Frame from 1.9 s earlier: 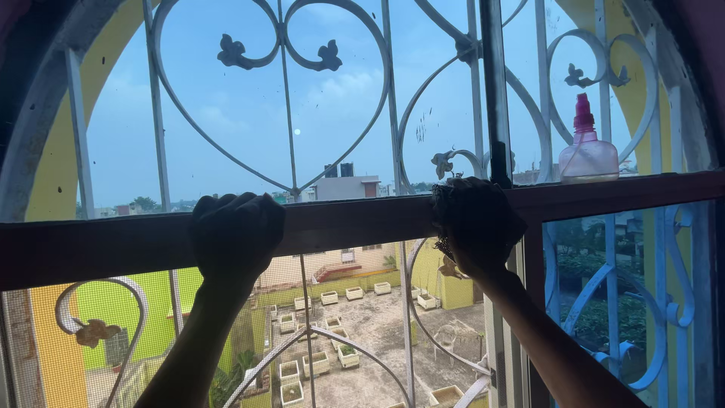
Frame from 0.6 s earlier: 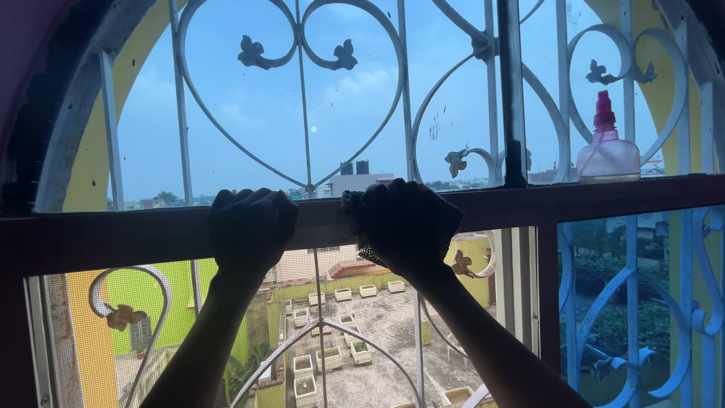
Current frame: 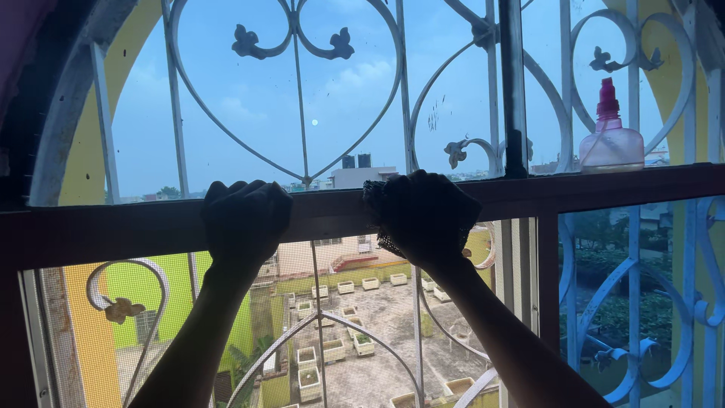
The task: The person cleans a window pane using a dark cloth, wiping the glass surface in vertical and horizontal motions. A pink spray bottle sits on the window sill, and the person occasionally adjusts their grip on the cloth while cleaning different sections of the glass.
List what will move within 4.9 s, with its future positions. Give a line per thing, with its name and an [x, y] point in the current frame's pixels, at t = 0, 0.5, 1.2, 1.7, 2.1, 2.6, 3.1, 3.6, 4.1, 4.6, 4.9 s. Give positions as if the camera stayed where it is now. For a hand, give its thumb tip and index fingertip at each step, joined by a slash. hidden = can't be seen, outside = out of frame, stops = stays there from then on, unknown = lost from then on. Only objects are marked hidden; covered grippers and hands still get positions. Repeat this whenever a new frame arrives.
dark mesh cloth: [408, 216] [426, 217] [444, 215] [454, 218] [465, 213] [469, 217] [479, 217] [499, 215] [520, 210] stops
left hand: [281, 184]/[268, 216] [277, 189]/[267, 218] [271, 188]/[266, 222] [274, 190]/[265, 222] [276, 194]/[267, 220] [274, 202]/[270, 215] [270, 198]/[262, 215] [267, 200]/[259, 219] [257, 204]/[254, 222] [268, 198]/[256, 220] [268, 194]/[257, 216]
right hand: [375, 204]/[383, 197] [388, 197]/[415, 202] [415, 200]/[432, 204] [415, 198]/[441, 200] [430, 195]/[451, 196] [436, 195]/[458, 198] [447, 195]/[468, 199] [467, 195]/[485, 195] [492, 196]/[502, 189] [504, 182]/[512, 187] [506, 179]/[517, 186]

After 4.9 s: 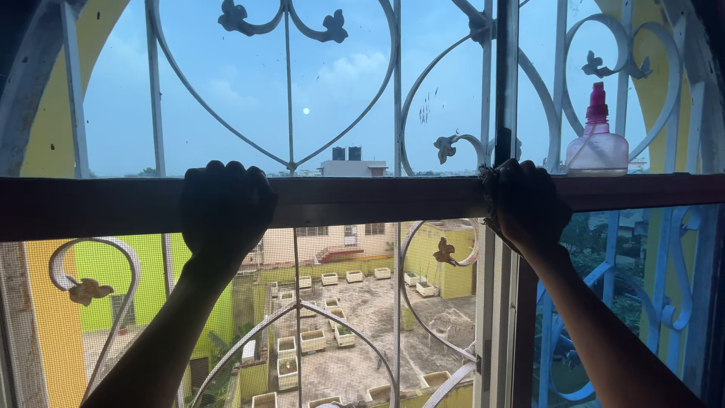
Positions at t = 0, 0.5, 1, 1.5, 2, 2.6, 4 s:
dark mesh cloth: [514, 204] [503, 201] [493, 201] [479, 201] [464, 203] [438, 209] [481, 258]
left hand: [256, 174]/[244, 196] [254, 175]/[243, 200] [256, 176]/[243, 199] [257, 176]/[247, 200] [254, 174]/[245, 199] [252, 178]/[243, 200] [286, 249]/[291, 198]
right hand: [498, 172]/[508, 180] [483, 171]/[498, 176] [467, 176]/[490, 174] [456, 181]/[472, 182] [440, 182]/[455, 181] [403, 187]/[416, 172] [477, 263]/[486, 226]

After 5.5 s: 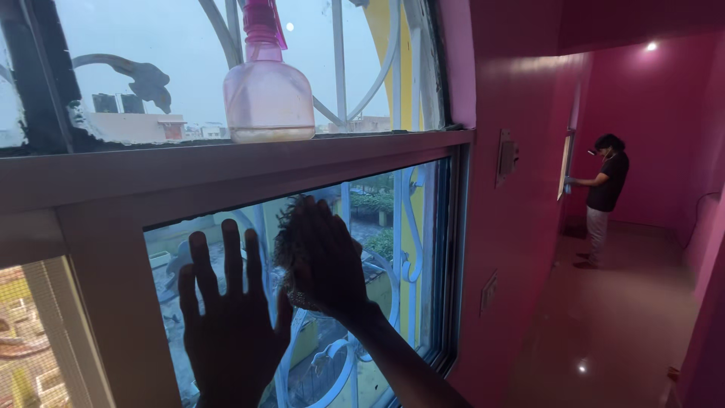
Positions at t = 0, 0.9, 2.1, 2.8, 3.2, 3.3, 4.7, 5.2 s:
dark mesh cloth: [306, 252] [375, 262] [320, 268] [303, 343] [304, 355] [304, 339] [304, 335] [314, 317]
left hand: [281, 285]/[244, 230] [307, 283]/[293, 230] [257, 270]/[283, 231] [254, 270]/[286, 232] [253, 267]/[283, 234] [254, 267]/[283, 233] [253, 268]/[290, 224] [247, 267]/[286, 222]
right hand: [291, 259]/[300, 210] [359, 264]/[372, 219] [297, 287]/[283, 250] [278, 365]/[268, 335] [280, 374]/[263, 352] [279, 358]/[263, 338] [281, 356]/[261, 333] [289, 337]/[276, 312]

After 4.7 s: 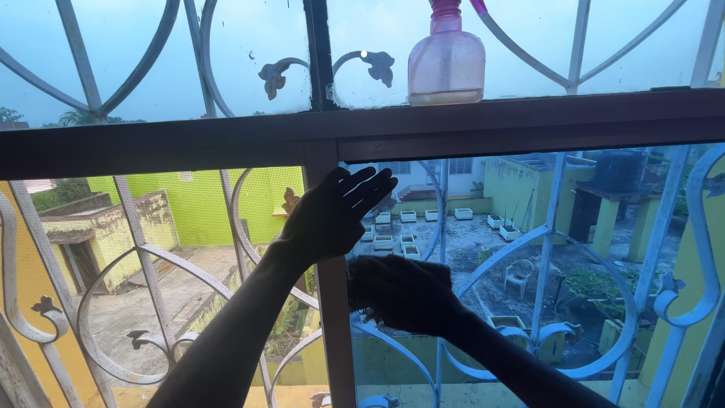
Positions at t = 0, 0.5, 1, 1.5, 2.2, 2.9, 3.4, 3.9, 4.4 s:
dark mesh cloth: [391, 288] [402, 273] [485, 216] [452, 219] [451, 221] [588, 207] [603, 214] [626, 216] [649, 216]
left hand: [353, 217]/[389, 180] [348, 216]/[386, 178] [353, 218]/[385, 182] [357, 221]/[383, 180] [385, 237]/[381, 186] [384, 237]/[383, 183] [369, 240]/[391, 191] [367, 241]/[393, 194] [366, 243]/[390, 198]
right hand: [368, 301]/[353, 275] [377, 286]/[368, 261] [461, 220]/[452, 193] [433, 210]/[432, 181] [429, 230]/[421, 195] [552, 220]/[556, 178] [565, 223]/[571, 195] [592, 221]/[588, 190] [613, 215]/[623, 173]

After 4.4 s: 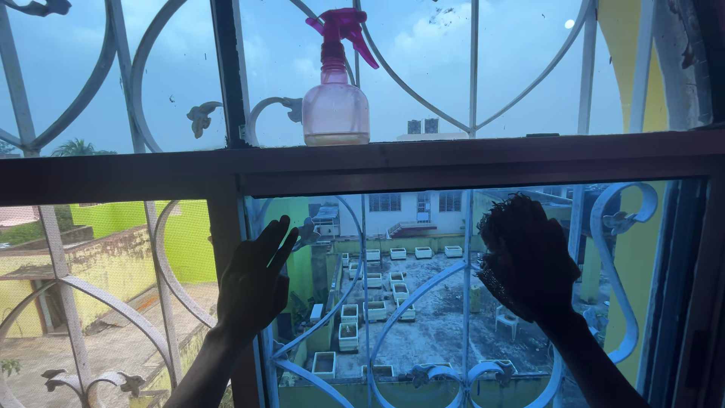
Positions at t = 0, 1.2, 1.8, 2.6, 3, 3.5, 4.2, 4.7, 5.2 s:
dark mesh cloth: [522, 252] [526, 252] [550, 254] [490, 258] [533, 249] [535, 254] [536, 252] [576, 241] [621, 238]
right hand: [497, 251]/[498, 213] [501, 251]/[510, 210] [532, 247]/[551, 205] [466, 259]/[471, 221] [507, 250]/[508, 215] [510, 250]/[513, 214] [516, 247]/[520, 212] [554, 231]/[573, 192] [609, 219]/[626, 181]

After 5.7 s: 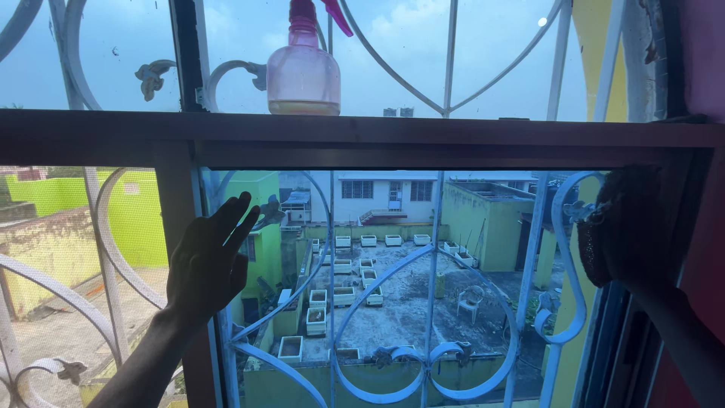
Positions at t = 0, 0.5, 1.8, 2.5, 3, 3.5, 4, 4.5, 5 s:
dark mesh cloth: [622, 227] [613, 256] [464, 276] [375, 297] [313, 313] [256, 345] [280, 342] [356, 332] [418, 312]
right hand: [602, 211]/[620, 189] [598, 233]/[624, 208] [441, 267]/[459, 227] [343, 301]/[350, 260] [283, 321]/[279, 281] [217, 331]/[229, 301] [255, 352]/[248, 315] [326, 340]/[316, 313] [386, 321]/[382, 285]

